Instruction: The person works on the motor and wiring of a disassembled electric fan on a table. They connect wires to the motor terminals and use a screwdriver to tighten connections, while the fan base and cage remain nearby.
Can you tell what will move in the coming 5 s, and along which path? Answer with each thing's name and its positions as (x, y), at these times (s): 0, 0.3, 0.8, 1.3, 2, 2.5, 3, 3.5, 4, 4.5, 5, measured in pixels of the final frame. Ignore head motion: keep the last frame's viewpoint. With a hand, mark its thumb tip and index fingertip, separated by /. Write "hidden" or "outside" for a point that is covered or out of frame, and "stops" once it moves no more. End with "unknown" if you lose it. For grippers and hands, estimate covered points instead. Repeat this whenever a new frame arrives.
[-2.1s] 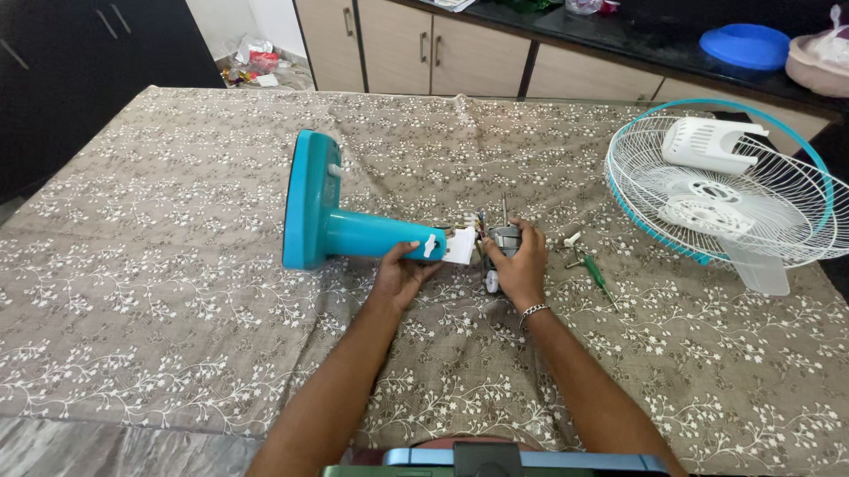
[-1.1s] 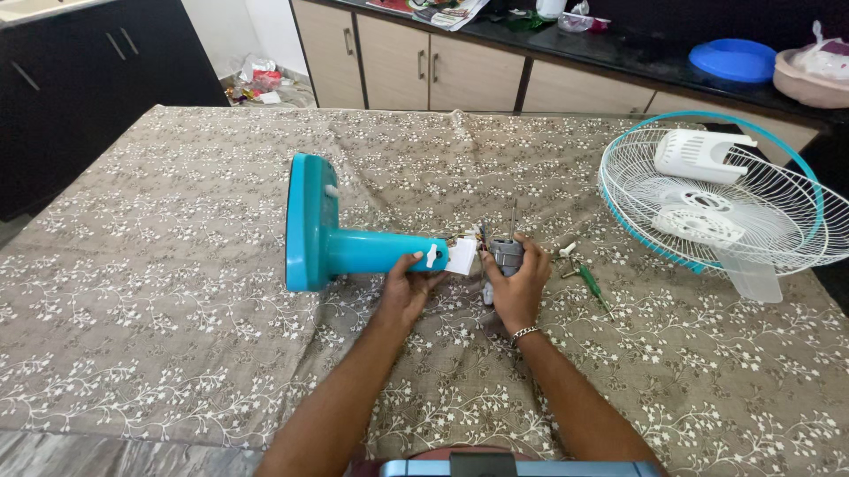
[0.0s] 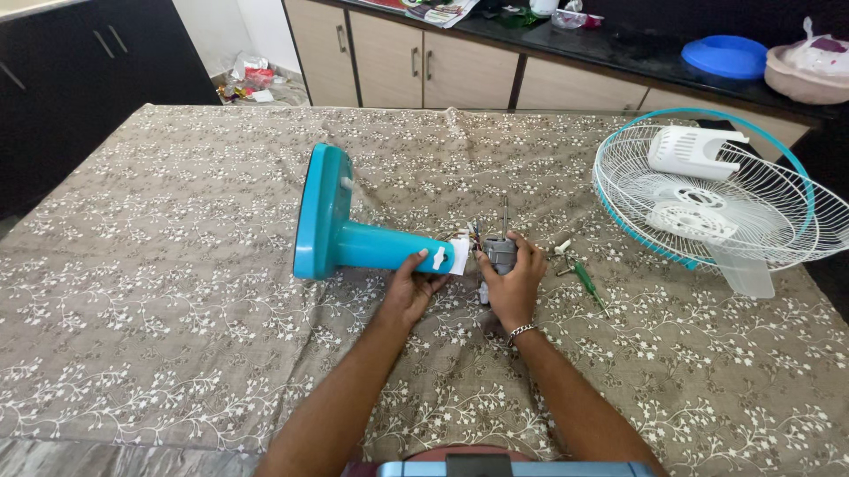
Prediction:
small metal bolt: (565, 272) (565, 272) (565, 272) (565, 272) (565, 272) (568, 273) (571, 274) (499, 248) (448, 253) (455, 258) (463, 256)
left hand: (423, 254)/(425, 249) (420, 254)/(424, 249) (422, 258)/(427, 246) (420, 261)/(428, 251) (422, 258)/(428, 251) (420, 259)/(427, 251) (421, 260)/(428, 254) (421, 258)/(426, 257) (431, 259)/(423, 255) (447, 254)/(449, 265) (452, 257)/(455, 258)
right hand: (479, 257)/(511, 236) (480, 257)/(512, 237) (493, 251)/(509, 236) (500, 251)/(513, 244) (504, 249)/(515, 246) (552, 250)/(554, 248) (570, 277)/(569, 276) (516, 245)/(516, 243) (465, 260)/(457, 250) (467, 263)/(455, 253) (477, 253)/(478, 251)

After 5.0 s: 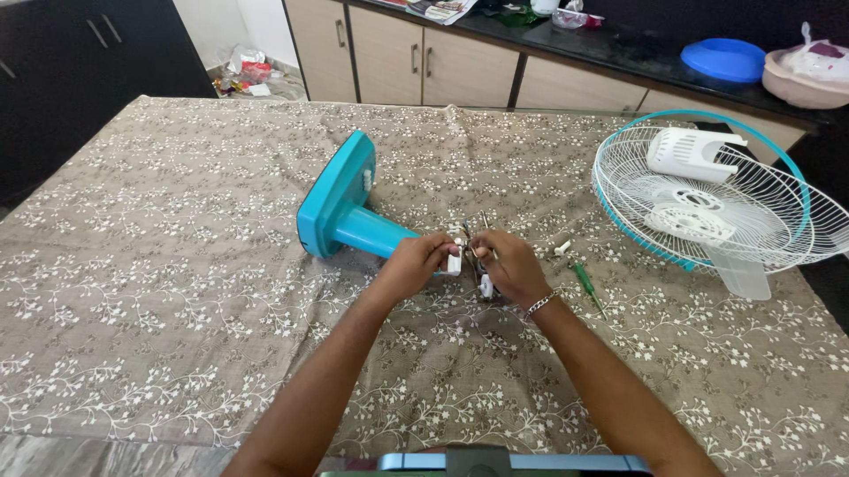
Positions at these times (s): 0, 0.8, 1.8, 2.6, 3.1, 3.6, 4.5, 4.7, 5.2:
right hand: (476, 246)/(477, 244) (485, 251)/(474, 249) (471, 250)/(468, 258) (474, 253)/(470, 246) (467, 262)/(462, 259) (470, 258)/(468, 252) (465, 251)/(464, 241) (469, 238)/(469, 230) (474, 233)/(464, 233)

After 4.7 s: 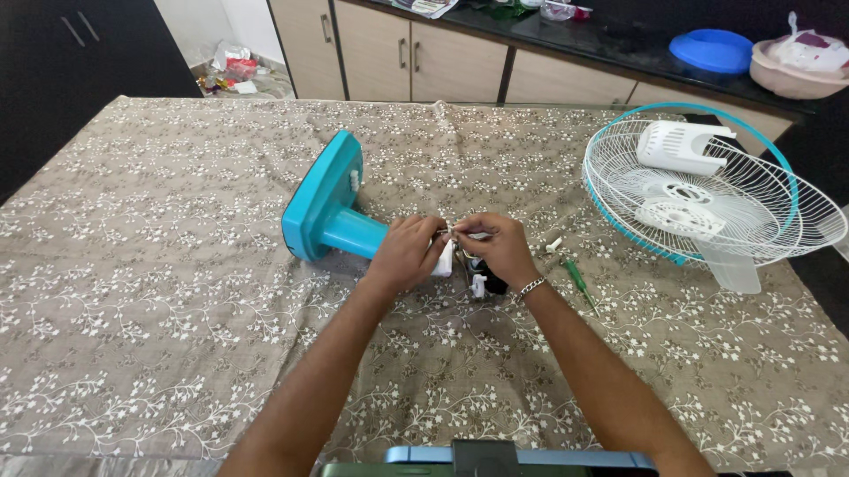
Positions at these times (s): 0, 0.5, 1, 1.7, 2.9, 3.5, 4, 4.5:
right hand: (459, 235)/(459, 227) (464, 230)/(454, 230) (471, 228)/(461, 234) (465, 247)/(461, 239) (461, 250)/(456, 248) stops

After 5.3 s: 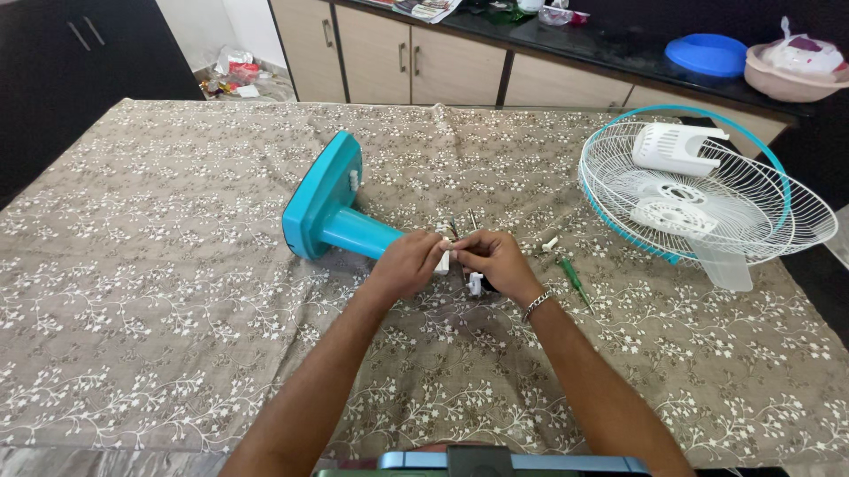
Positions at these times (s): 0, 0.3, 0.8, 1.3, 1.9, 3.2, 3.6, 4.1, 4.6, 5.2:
small metal bolt: (450, 245) (449, 245) (447, 245) (446, 245) (446, 241) (446, 236) (482, 239) (483, 244) (502, 244) (523, 245)
left hand: (447, 246)/(441, 247) (444, 250)/(436, 249) (443, 245)/(437, 248) (442, 245)/(436, 246) (444, 250)/(436, 241) (442, 238)/(435, 241) (443, 238)/(443, 233) (439, 245)/(415, 224) (382, 249)/(380, 252) (402, 246)/(405, 249)
right hand: (458, 253)/(454, 249) (459, 253)/(454, 249) (457, 254)/(452, 250) (456, 253)/(452, 249) (453, 254)/(449, 246) (460, 250)/(453, 234) (497, 231)/(479, 234) (498, 234)/(492, 243) (522, 258)/(527, 259) (525, 253)/(524, 245)

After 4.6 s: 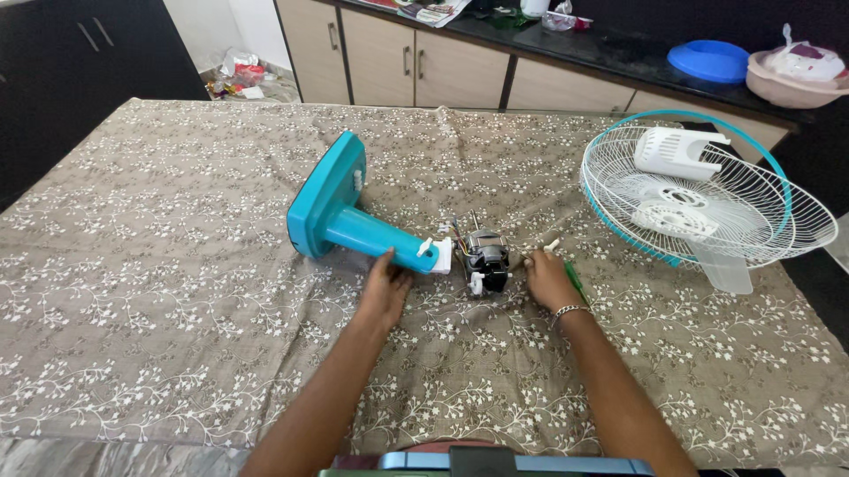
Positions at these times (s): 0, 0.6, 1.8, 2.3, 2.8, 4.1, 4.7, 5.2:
small metal bolt: (507, 245) (528, 246) (446, 259) (439, 268) (449, 250) (433, 293) (427, 285) (441, 285)
left hand: (388, 248)/(386, 251) (407, 245)/(410, 249) (406, 257)/(416, 255) (406, 256)/(414, 255) (419, 273)/(405, 273) (410, 256)/(386, 258) (405, 240)/(414, 251) (410, 245)/(413, 251)
right hand: (527, 260)/(531, 261) (530, 254)/(529, 247) (458, 266)/(446, 260) (439, 279)/(426, 272) (451, 254)/(456, 248) (442, 290)/(432, 291) (431, 286)/(425, 285) (440, 292)/(450, 264)

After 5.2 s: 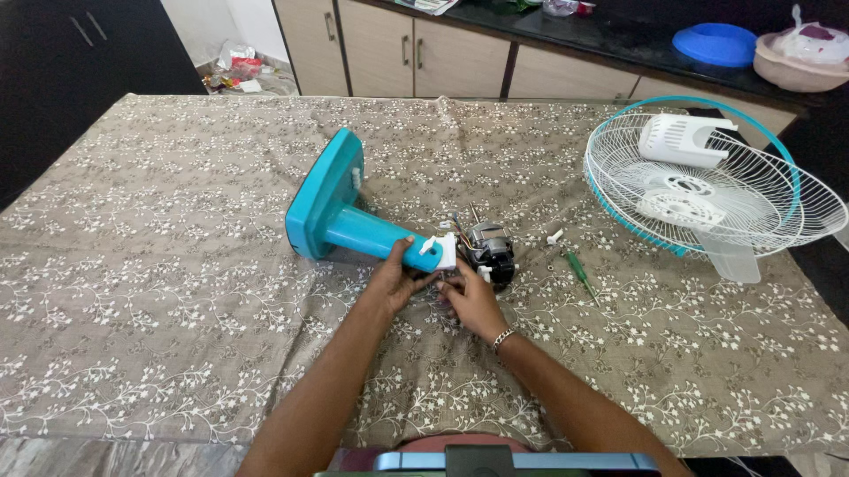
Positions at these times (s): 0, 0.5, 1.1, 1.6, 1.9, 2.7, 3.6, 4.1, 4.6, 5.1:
turquoise fan base with neck: (340, 217) (337, 211) (338, 213) (339, 204) (345, 200) stops
small metal bolt: (442, 278) (436, 275) (433, 274) (430, 273) (427, 266) hidden hidden hidden hidden hidden
left hand: (410, 238)/(414, 244) (410, 234)/(415, 235) (410, 231)/(414, 235) (413, 229)/(424, 240) (417, 225)/(419, 231) (417, 222)/(421, 230) (419, 219)/(419, 225) stops
right hand: (441, 286)/(451, 257) (435, 281)/(450, 259) (433, 291)/(428, 282) (430, 278)/(418, 273) (424, 273)/(417, 264) (430, 262)/(423, 258) (435, 259)/(430, 254) (431, 255)/(432, 244) (443, 257)/(442, 248) (439, 258)/(441, 246)

